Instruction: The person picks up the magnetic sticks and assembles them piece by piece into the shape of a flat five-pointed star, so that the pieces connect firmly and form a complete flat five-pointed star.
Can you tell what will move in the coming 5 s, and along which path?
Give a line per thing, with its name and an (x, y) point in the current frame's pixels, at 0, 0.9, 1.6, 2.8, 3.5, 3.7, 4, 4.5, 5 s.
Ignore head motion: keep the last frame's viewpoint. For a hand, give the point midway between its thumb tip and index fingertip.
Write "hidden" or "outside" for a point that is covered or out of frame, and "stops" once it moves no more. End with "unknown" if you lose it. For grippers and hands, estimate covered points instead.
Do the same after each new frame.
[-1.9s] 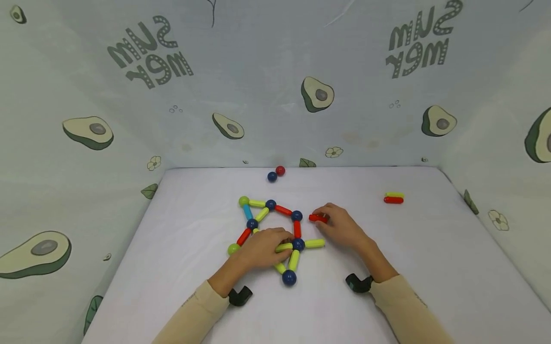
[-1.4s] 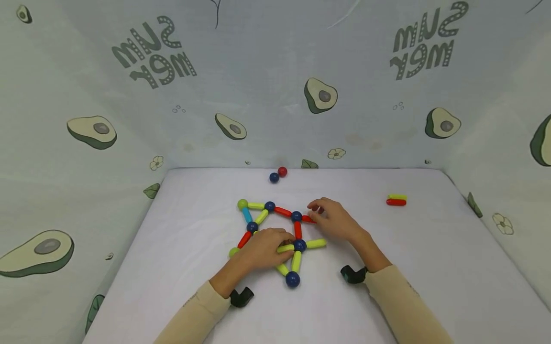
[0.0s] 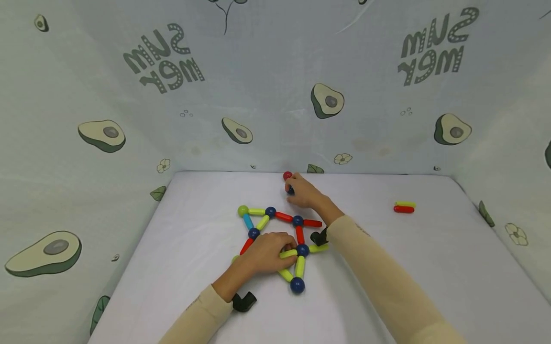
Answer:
magnetic stick and ball star assembly: (275, 246) (275, 245) (277, 245) (277, 245) (286, 241) stops
red magnetic stick: (313, 223) (312, 223) (313, 224) (313, 228) (322, 246) (319, 258) (313, 261) stops
dark blue magnetic ball: (291, 190) (332, 217) (328, 225) (328, 233) (334, 261) (323, 276) (316, 280) stops
red magnetic stick: (404, 209) (404, 209) (404, 209) (404, 209) (404, 209) (404, 209) (404, 209) (403, 220) (362, 228)
left hand: (306, 257) (306, 257) (315, 249) (322, 242) (316, 248) (312, 252) (310, 253) stops
right hand: (297, 196) (340, 219) (338, 226) (336, 235) (383, 219) (406, 214) (416, 214) (415, 223) (372, 231)

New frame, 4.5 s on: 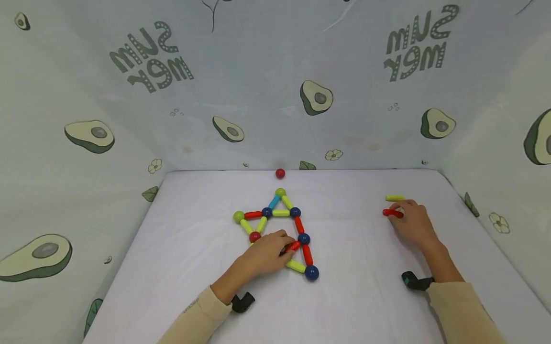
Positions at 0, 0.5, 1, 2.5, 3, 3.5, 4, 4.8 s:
red magnetic stick: (393, 213) (353, 222) (318, 233) (310, 236) stops
yellow-green magnetic stick: (395, 198) (395, 198) (395, 198) (384, 203) (327, 213) (307, 218) (301, 217) (301, 217)
right hand: (404, 215) (363, 225) (325, 236) (392, 204) (337, 215) (317, 220) (307, 193) (290, 180)

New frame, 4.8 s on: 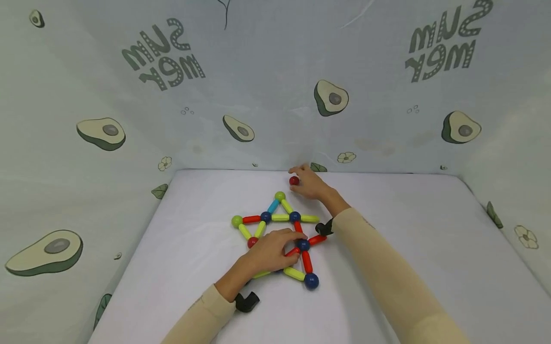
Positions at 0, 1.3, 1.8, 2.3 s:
red magnetic ball: (294, 181) (327, 223) (326, 224) (326, 228)
left hand: (313, 250) (312, 251) (328, 249) (325, 244)
right hand: (301, 182) (337, 225) (336, 227) (336, 230)

